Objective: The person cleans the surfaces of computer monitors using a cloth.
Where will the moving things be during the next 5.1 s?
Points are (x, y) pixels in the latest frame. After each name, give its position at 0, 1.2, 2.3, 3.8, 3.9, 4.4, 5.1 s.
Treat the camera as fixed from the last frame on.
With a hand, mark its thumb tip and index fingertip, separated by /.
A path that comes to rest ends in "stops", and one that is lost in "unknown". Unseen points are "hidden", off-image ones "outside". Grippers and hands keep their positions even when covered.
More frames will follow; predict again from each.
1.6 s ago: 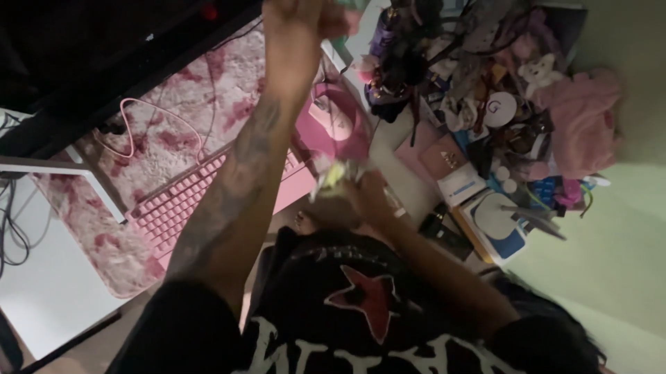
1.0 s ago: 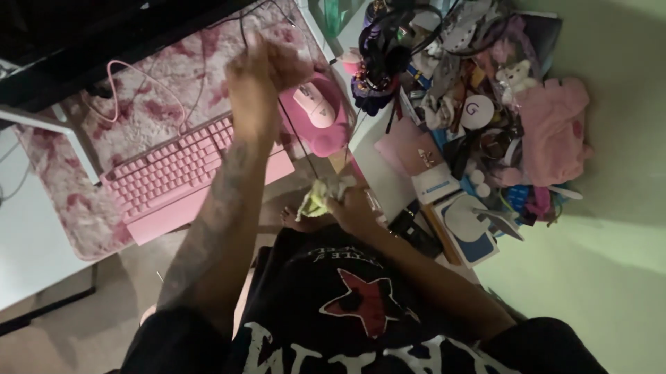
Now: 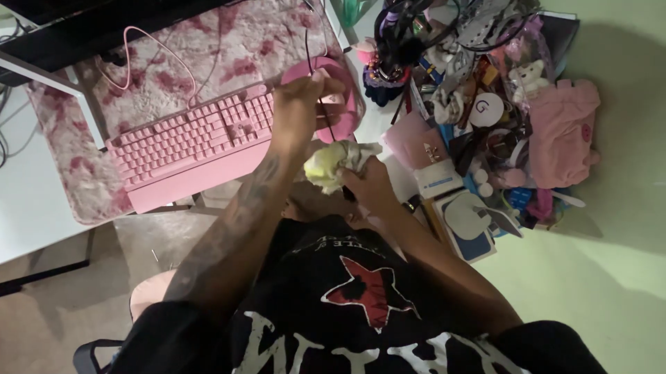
yellow-green and white cloth: (335, 163) (349, 158) (350, 169) (455, 52) (461, 50) (382, 180) (326, 198)
black wired headset with microphone: (412, 33) (412, 33) (412, 33) (405, 48) (408, 56) (339, 157) (262, 185)
left hand: (316, 75)/(337, 87) (307, 97)/(319, 99) (315, 103)/(324, 97) (331, 129)/(325, 97) (331, 127)/(329, 103) (308, 145)/(313, 150) (281, 208)/(281, 184)
right hand: (342, 171)/(342, 167) (352, 172)/(353, 138) (345, 162)/(344, 138) (462, 28)/(466, 5) (469, 26)/outside (391, 171)/(394, 145) (335, 194)/(325, 166)

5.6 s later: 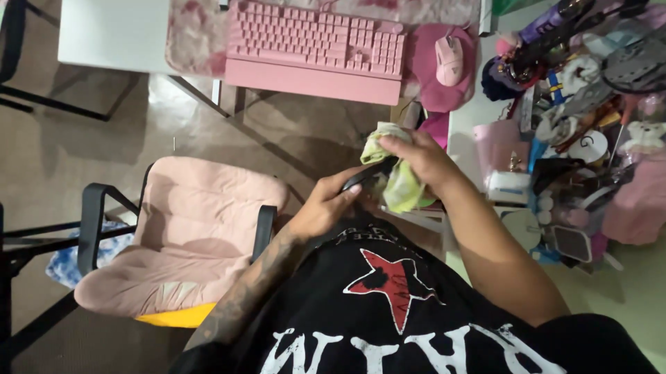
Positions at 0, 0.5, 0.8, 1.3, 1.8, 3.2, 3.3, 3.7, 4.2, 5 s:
yellow-green and white cloth: (395, 171) (407, 163) (391, 155) (413, 145) (398, 151) (388, 162) (388, 163) (370, 187) (368, 128) (367, 161)
black wired headset with microphone: (373, 172) (367, 176) (351, 189) (349, 176) (349, 160) (345, 129) (347, 134) (333, 139) (353, 161) (341, 144)
left hand: (360, 187)/(371, 165) (347, 199)/(355, 199) (351, 213)/(352, 191) (346, 198)/(347, 178) (334, 174)/(341, 169) (309, 150)/(325, 153) (319, 153)/(306, 148) (348, 145)/(362, 139) (356, 175)/(362, 173) (357, 190)/(360, 179)
right hand: (386, 138)/(377, 139) (426, 129)/(406, 118) (396, 152)/(393, 131) (436, 147)/(424, 111) (420, 126)/(406, 119) (409, 131)/(398, 130) (403, 139)/(394, 137) (375, 201)/(371, 176) (357, 145)/(386, 112) (377, 174)/(390, 143)

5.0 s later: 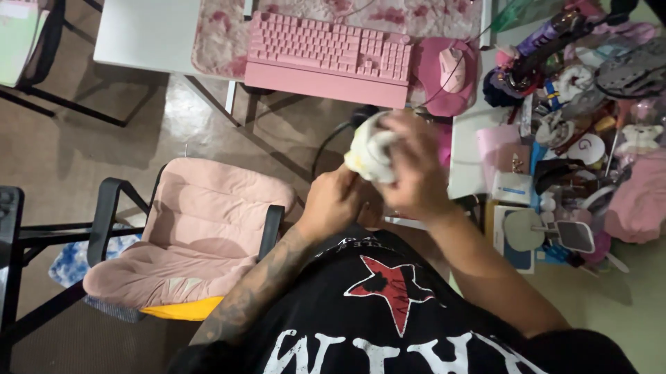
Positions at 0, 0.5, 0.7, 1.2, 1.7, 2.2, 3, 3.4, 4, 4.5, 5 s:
yellow-green and white cloth: (371, 148) (379, 156) (359, 161) (383, 152) (391, 156) (368, 179) (406, 137) (351, 163) (380, 135) (388, 159) (368, 137)
black wired headset with microphone: (349, 133) (365, 166) (363, 157) (359, 135) (361, 132) (358, 121) (351, 121) (376, 145) (383, 132) (374, 128) (365, 116)
left hand: (361, 179)/(364, 171) (367, 185)/(358, 184) (363, 178)/(364, 171) (367, 169)/(373, 173) (360, 159)/(363, 171) (349, 143)/(361, 158) (324, 133)/(346, 138) (355, 151)/(369, 165) (377, 153)/(378, 165) (365, 146)/(364, 160) (365, 154)/(363, 148)
right hand: (380, 161)/(392, 131) (375, 153)/(383, 131) (367, 174)/(371, 146) (380, 167)/(379, 150) (400, 158)/(391, 150) (364, 154)/(364, 150) (408, 138)/(402, 127) (350, 161)/(350, 146) (414, 128)/(395, 121) (389, 132)/(386, 137) (367, 147)/(381, 110)

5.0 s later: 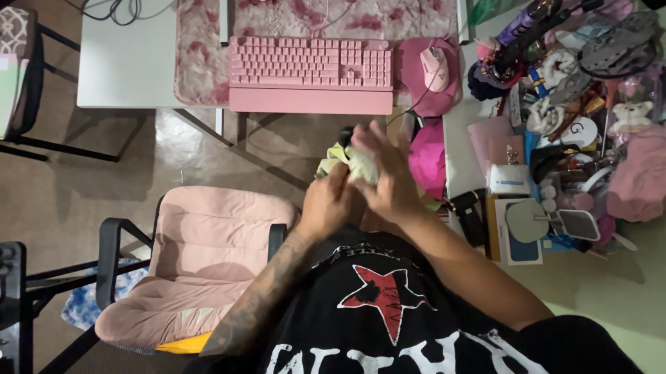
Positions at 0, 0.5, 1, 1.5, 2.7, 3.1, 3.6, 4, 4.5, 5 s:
yellow-green and white cloth: (352, 164) (380, 180) (368, 190) (403, 174) (491, 146) (544, 123) (580, 31) (563, 37) (561, 43) (549, 45)
black wired headset with microphone: (347, 140) (335, 136) (332, 141) (377, 170) (400, 31) (401, 7) (383, 31) stops
left hand: (352, 179)/(350, 171) (331, 147)/(349, 152) (329, 142)/(347, 140) (363, 155)/(370, 140) (379, 25)/(377, 30) (405, 26)/(404, 11) (540, 78)/(549, 47) (537, 74)/(541, 64) (532, 76)/(548, 49) (519, 87)/(517, 77)
right hand: (353, 174)/(361, 136) (412, 153)/(386, 147) (358, 185)/(358, 175) (399, 165)/(401, 155) (557, 130)/(525, 117) (601, 122)/(599, 111) (566, 47)/(601, 17) (556, 32)/(571, 20) (572, 32)/(581, 23) (539, 63)/(554, 45)

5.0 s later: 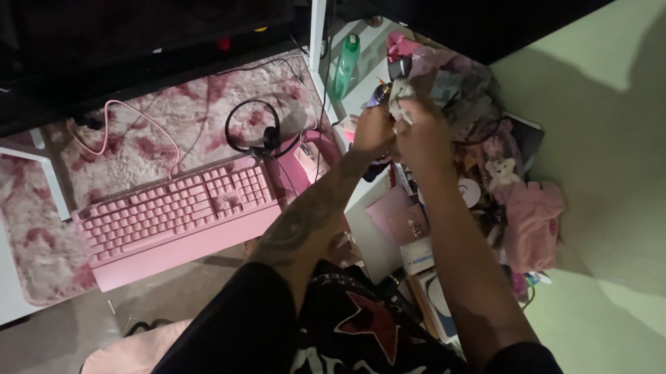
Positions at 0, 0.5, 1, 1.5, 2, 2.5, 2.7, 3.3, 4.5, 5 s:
yellow-green and white cloth: (401, 99) (410, 115) (406, 116) (407, 114) (421, 109) (425, 137) (426, 116) (394, 79) (408, 121) (409, 123)
left hand: (398, 129)/(393, 121) (388, 129)/(395, 108) (379, 165)/(371, 133) (370, 159)/(367, 133) (408, 89)/(404, 81) (403, 85)/(406, 90) (408, 94)/(411, 99) (415, 89)/(408, 75) (397, 79)/(410, 82) (376, 140)/(377, 109)
right hand: (399, 115)/(405, 97) (421, 106)/(431, 91) (413, 111)/(423, 96) (428, 103)/(435, 89) (419, 112)/(438, 93) (452, 121)/(454, 116) (453, 105)/(450, 86) (410, 99)/(412, 80) (411, 87)/(437, 82) (412, 89)/(431, 76)

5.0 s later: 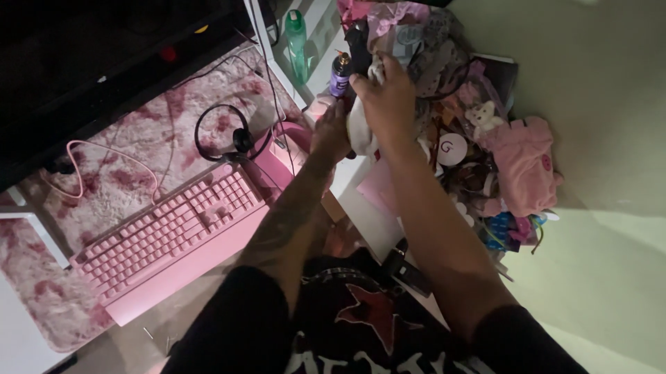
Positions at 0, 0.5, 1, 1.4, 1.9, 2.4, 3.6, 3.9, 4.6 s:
yellow-green and white cloth: (362, 112) (365, 112) (379, 153) (332, 109) (351, 115) (351, 139) (355, 77) (357, 76) (400, 140)
left hand: (346, 130)/(338, 98) (347, 130)/(336, 102) (336, 146)/(346, 144) (314, 109)/(315, 99) (348, 117)/(353, 93) (357, 123)/(354, 101) (346, 52)/(351, 55) (347, 48)/(346, 53) (346, 116)/(350, 110)
right hand: (353, 77)/(371, 57) (363, 75)/(379, 53) (409, 127)/(388, 120) (376, 97)/(377, 81) (352, 87)/(365, 82) (348, 89)/(361, 85) (374, 73)/(375, 59) (365, 84)/(376, 70) (409, 129)/(408, 117)

